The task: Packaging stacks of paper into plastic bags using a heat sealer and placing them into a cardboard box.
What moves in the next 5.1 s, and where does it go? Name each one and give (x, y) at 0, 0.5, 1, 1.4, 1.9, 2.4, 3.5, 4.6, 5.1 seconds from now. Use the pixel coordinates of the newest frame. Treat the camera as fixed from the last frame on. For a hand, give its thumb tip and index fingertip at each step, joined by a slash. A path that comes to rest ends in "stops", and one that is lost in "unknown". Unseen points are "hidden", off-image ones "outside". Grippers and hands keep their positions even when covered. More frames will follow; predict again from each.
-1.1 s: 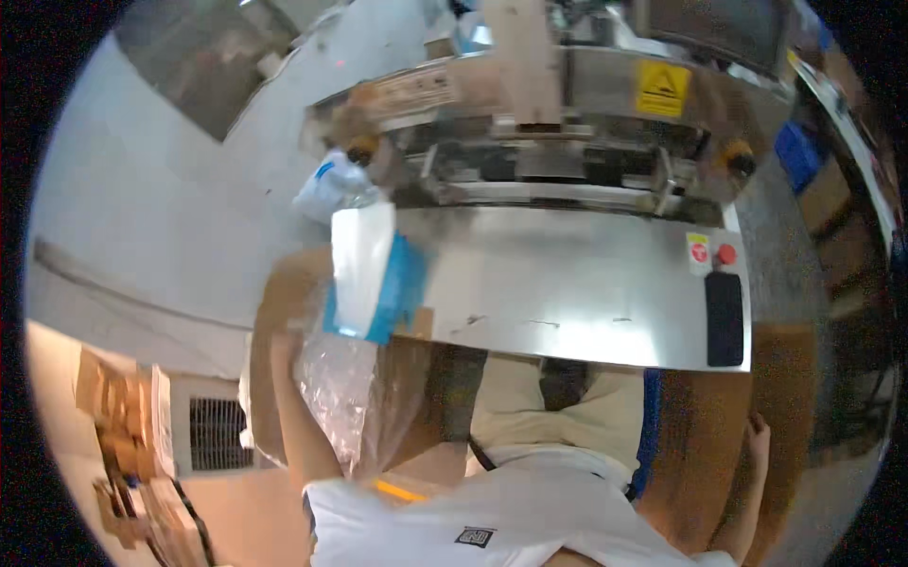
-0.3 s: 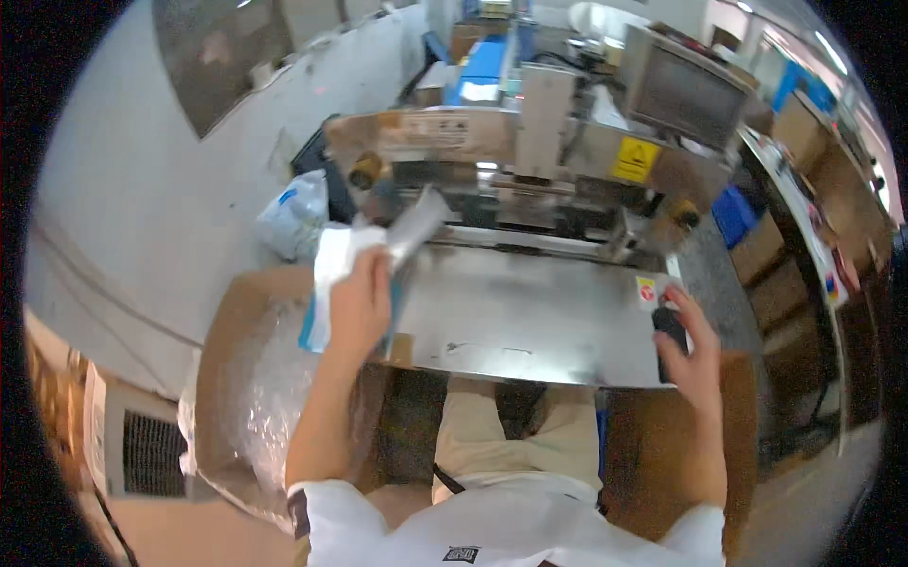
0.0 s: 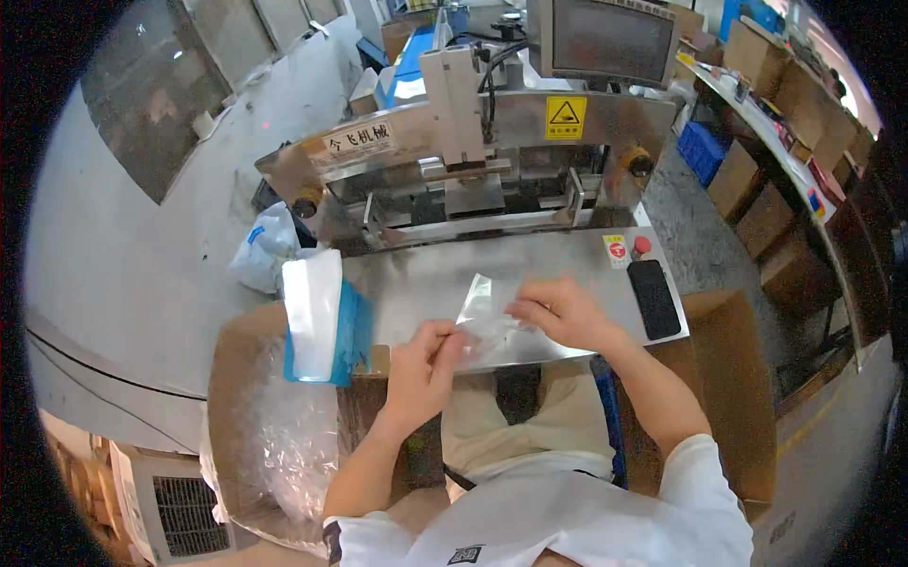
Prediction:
clear plastic bag: (485, 320) (514, 351) (495, 327) (479, 252) (476, 260) (484, 265) (479, 253) (492, 260) (561, 283)
white paper stack: hidden hidden hidden hidden hidden hidden (477, 245) (493, 257) (563, 280)
left hand: (463, 341)/(463, 334) (510, 354)/(509, 330) (463, 312)/(458, 313) (460, 204)/(460, 207) (502, 305)/(479, 278) (505, 319)/(473, 294) (492, 316)/(449, 294) (492, 290)/(462, 251) (486, 287)/(485, 257)
right hand: (519, 319)/(518, 303) (533, 345)/(534, 336) (542, 312)/(541, 309) (518, 203)/(517, 203) (489, 222)/(487, 199) (492, 209)/(485, 184) (531, 250)/(528, 213) (524, 277)/(540, 222) (582, 302)/(584, 251)

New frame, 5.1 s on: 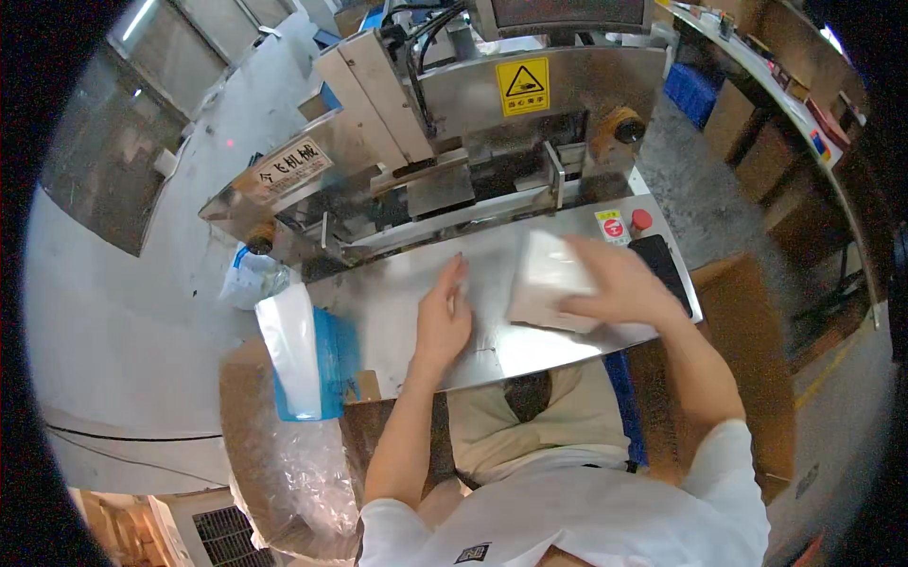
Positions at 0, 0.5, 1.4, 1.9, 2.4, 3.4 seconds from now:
clear plastic bag: (553, 282) (740, 352) (685, 355) hidden hidden hidden
white paper stack: (553, 282) (741, 351) (686, 354) hidden hidden hidden
clear plastic bag: hidden hidden hidden (282, 319) (368, 349) (509, 372)
left hand: (470, 294)/(465, 260) (459, 233)/(453, 224) (234, 367)/(227, 363) (271, 328)/(268, 332) (431, 377)/(434, 358) (486, 385)/(485, 380)
right hand: (579, 303)/(576, 242) (754, 358)/(745, 364) (692, 378)/(693, 379) (731, 317)/(734, 304) (549, 341)/(548, 284) (557, 382)/(556, 372)

